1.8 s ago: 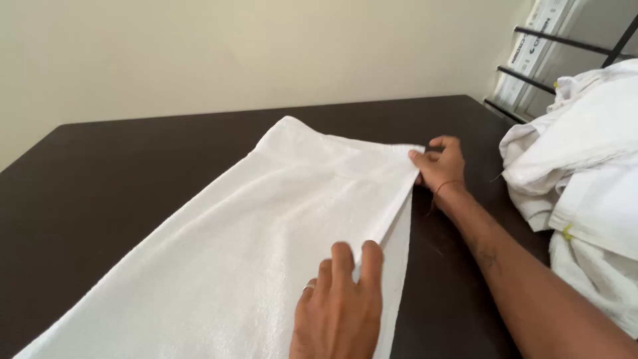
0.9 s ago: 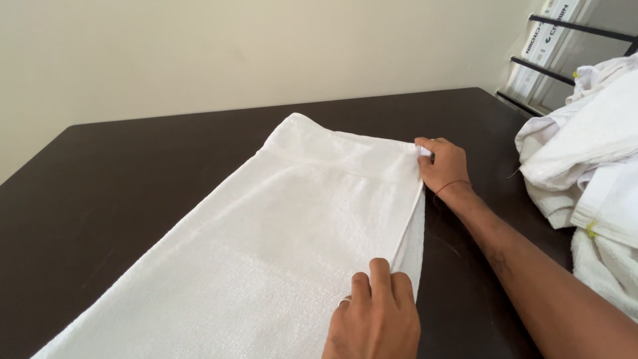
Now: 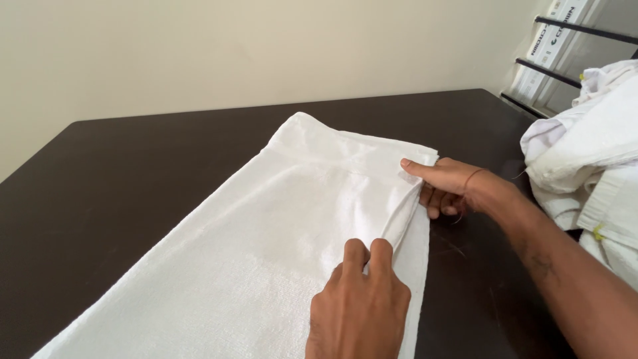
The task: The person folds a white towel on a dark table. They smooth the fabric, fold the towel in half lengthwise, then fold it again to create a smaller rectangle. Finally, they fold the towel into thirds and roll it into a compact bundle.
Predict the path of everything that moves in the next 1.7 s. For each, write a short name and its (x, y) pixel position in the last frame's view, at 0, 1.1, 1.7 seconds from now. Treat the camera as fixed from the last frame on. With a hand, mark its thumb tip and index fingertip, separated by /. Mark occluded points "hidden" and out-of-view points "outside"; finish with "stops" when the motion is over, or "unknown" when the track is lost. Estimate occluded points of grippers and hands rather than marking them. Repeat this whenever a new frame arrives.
left hand: (387, 279)/(376, 271) (409, 291)/(402, 266) (409, 278)/(410, 251)
right hand: (402, 162)/(426, 204) (429, 139)/(432, 141) (425, 136)/(423, 137)

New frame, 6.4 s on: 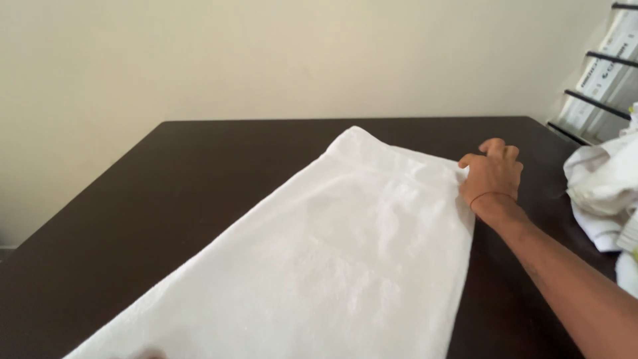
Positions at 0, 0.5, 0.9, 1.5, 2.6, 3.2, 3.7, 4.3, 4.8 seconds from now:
white towel: (329, 271) (340, 243) (339, 239) (329, 279) (344, 247) (333, 261) (379, 297) (386, 264) (389, 240)
left hand: (128, 352)/(116, 331) (190, 265)/(167, 264) (181, 265)/(171, 274) (186, 293)/(159, 309) (197, 342)/(175, 299) (156, 343)/(143, 292) outside/(216, 311) (312, 206)/(309, 197) (301, 162)/(297, 146)
right hand: (469, 180)/(462, 168) (342, 155)/(349, 143) (331, 149)/(343, 141) (353, 246)/(369, 219) (440, 137)/(442, 149) (415, 287)/(398, 297) outside/(525, 351) (472, 181)/(472, 179) (436, 154)/(429, 138)

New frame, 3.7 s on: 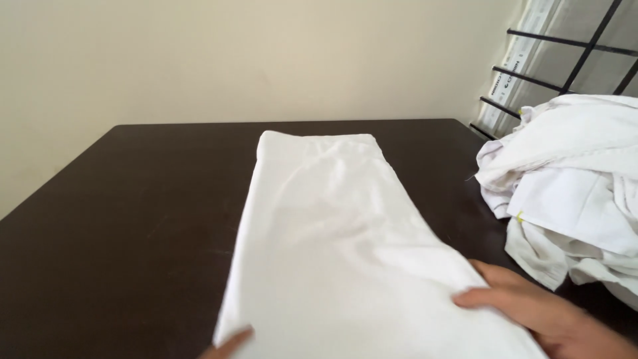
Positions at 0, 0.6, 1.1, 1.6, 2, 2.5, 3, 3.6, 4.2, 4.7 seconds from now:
white towel: (344, 259) (348, 237) (350, 220) (348, 212) (342, 212) (339, 218) stops
left hand: (212, 332)/(211, 280) (287, 189)/(284, 185) (275, 160)/(271, 147) (279, 157)/(280, 137) (270, 155)/(276, 142) (327, 169)/(316, 154) (318, 170)/(299, 156) (318, 170)/(299, 156) (317, 171)/(298, 157) (318, 191)/(287, 169)
right hand: (453, 298)/(446, 279) (408, 167)/(410, 167) (383, 149)/(377, 137) (373, 144)/(374, 133) (375, 145)/(379, 127) (330, 171)/(323, 155) (354, 180)/(349, 180) (350, 177)/(354, 184) (393, 154)/(403, 147) (360, 191)/(362, 171)

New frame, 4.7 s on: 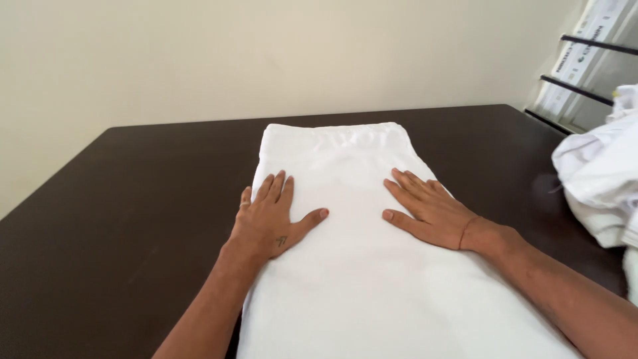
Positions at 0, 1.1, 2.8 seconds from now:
white towel: (364, 259) (358, 310) (359, 303)
left hand: (327, 214)/(285, 180) outside unknown
right hand: (387, 214)/(388, 181) outside outside

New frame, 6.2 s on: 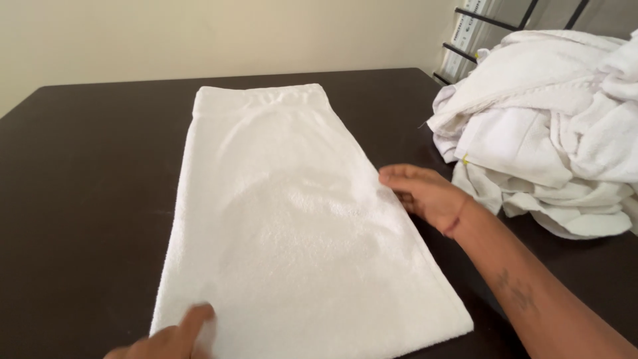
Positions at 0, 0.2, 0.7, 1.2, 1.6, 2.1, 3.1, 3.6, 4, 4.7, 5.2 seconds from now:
white towel: (284, 199) (289, 203) (289, 209) (297, 198) stops
left hand: (208, 347)/(200, 314) (210, 330)/(192, 296) (279, 228)/(267, 202) (291, 225)/(267, 188) (293, 224)/(267, 186) (290, 224)/(263, 188) (283, 144)/(258, 125) (257, 137)/(248, 120) (233, 127)/(215, 114) (247, 106)/(237, 93) (236, 101)/(213, 87)
right hand: (384, 179)/(382, 179) (369, 166)/(364, 162) (356, 177)/(362, 157) (326, 197)/(321, 177) (324, 186)/(325, 156) (263, 172)/(265, 150) (306, 145)/(312, 131) (263, 138)/(259, 120) (302, 122)/(317, 105) (270, 106)/(268, 95) (296, 89)/(311, 81)

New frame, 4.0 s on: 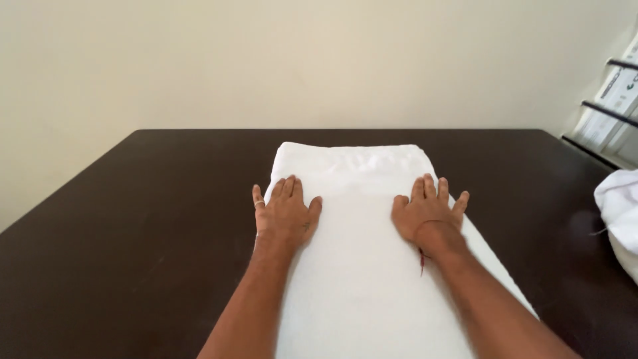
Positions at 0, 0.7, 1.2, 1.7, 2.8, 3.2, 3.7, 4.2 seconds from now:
left hand: (319, 199)/(299, 178) (336, 171)/(325, 154) (323, 163)/(300, 145) (342, 176)/(309, 152) (365, 275)/(357, 240) (339, 309)/(307, 264) outside/(329, 329) outside/(288, 358)
right hand: (403, 199)/(422, 177) (363, 173)/(360, 158) (394, 153)/(412, 143) (395, 165)/(405, 150) (390, 266)/(397, 229) (451, 301)/(462, 258) outside/(385, 337) outside/(500, 349)

